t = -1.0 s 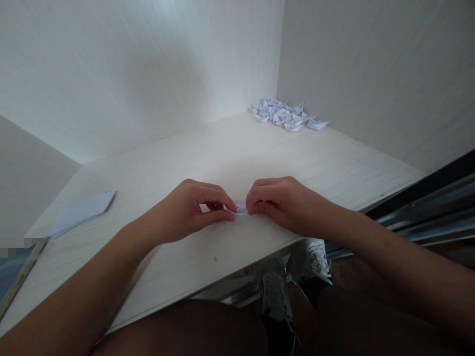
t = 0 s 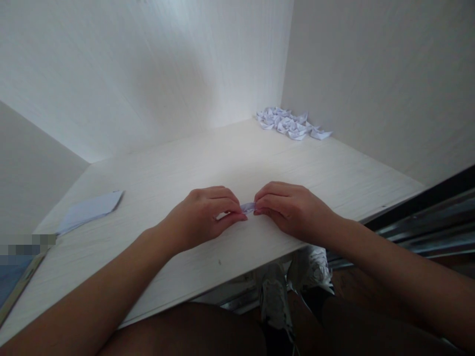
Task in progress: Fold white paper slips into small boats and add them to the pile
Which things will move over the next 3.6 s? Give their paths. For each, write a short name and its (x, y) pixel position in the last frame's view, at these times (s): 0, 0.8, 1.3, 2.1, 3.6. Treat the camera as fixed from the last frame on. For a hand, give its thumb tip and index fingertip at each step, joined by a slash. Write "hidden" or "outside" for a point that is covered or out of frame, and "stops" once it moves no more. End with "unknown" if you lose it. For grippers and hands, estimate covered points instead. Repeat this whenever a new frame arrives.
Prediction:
small folded white paper boat: (248, 208) (248, 204) (248, 204) (246, 206) (254, 200)
left hand: (244, 215)/(242, 219) (249, 210)/(242, 213) (247, 212)/(244, 213) (237, 209)/(239, 214) (258, 207)/(256, 209)

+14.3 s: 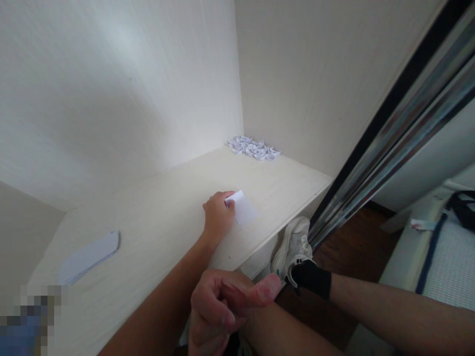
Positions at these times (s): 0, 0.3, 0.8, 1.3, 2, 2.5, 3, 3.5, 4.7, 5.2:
white rectangular paper slip: (241, 208) (240, 208) (236, 196) stops
left hand: (231, 201)/(234, 192) (231, 201)/(235, 193) (229, 187)/(232, 187) (254, 207)/(260, 201) (255, 207)/(263, 202) (253, 207)/(263, 202) (254, 207)/(264, 203) (257, 207)/(261, 201) (240, 192)/(237, 192) (241, 194)/(237, 193)
right hand: (189, 268)/(167, 262) (199, 249)/(179, 238) (255, 217)/(249, 226) (255, 202)/(253, 207) (258, 203)/(257, 213) (258, 204)/(257, 222) (259, 204)/(258, 223) (260, 203)/(254, 216) (237, 216)/(238, 191) (239, 216)/(237, 192)

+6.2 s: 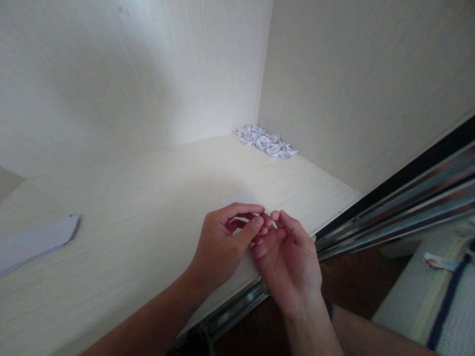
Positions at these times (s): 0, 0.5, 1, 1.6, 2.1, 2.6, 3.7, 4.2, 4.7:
white rectangular paper slip: (237, 201) (237, 201) (237, 201) (243, 214) (242, 209) (243, 208) (241, 201) (224, 199) (219, 207)
left hand: (265, 216)/(265, 210) (252, 203)/(252, 197) (246, 204)/(247, 198) (254, 225)/(238, 188) (252, 220)/(237, 185) (251, 219)/(236, 183) (252, 208)/(242, 183) (223, 187)/(228, 187) (219, 178)/(224, 186)
right hand: (279, 207)/(276, 215) (301, 206)/(275, 198) (303, 206)/(282, 205) (278, 295)/(280, 317) unknown

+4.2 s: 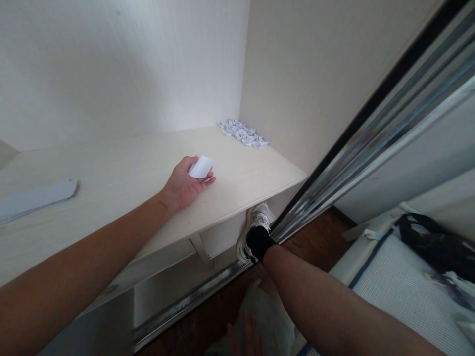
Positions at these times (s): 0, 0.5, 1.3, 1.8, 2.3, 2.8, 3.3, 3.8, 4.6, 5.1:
white rectangular paper slip: (200, 167) (195, 172) (204, 180) (201, 178) (205, 172) (210, 173) stops
left hand: (200, 158)/(205, 160) (196, 149)/(201, 158) (223, 180)/(220, 159) (217, 171)/(217, 165) (207, 165)/(205, 159) (209, 167)/(206, 164) stops

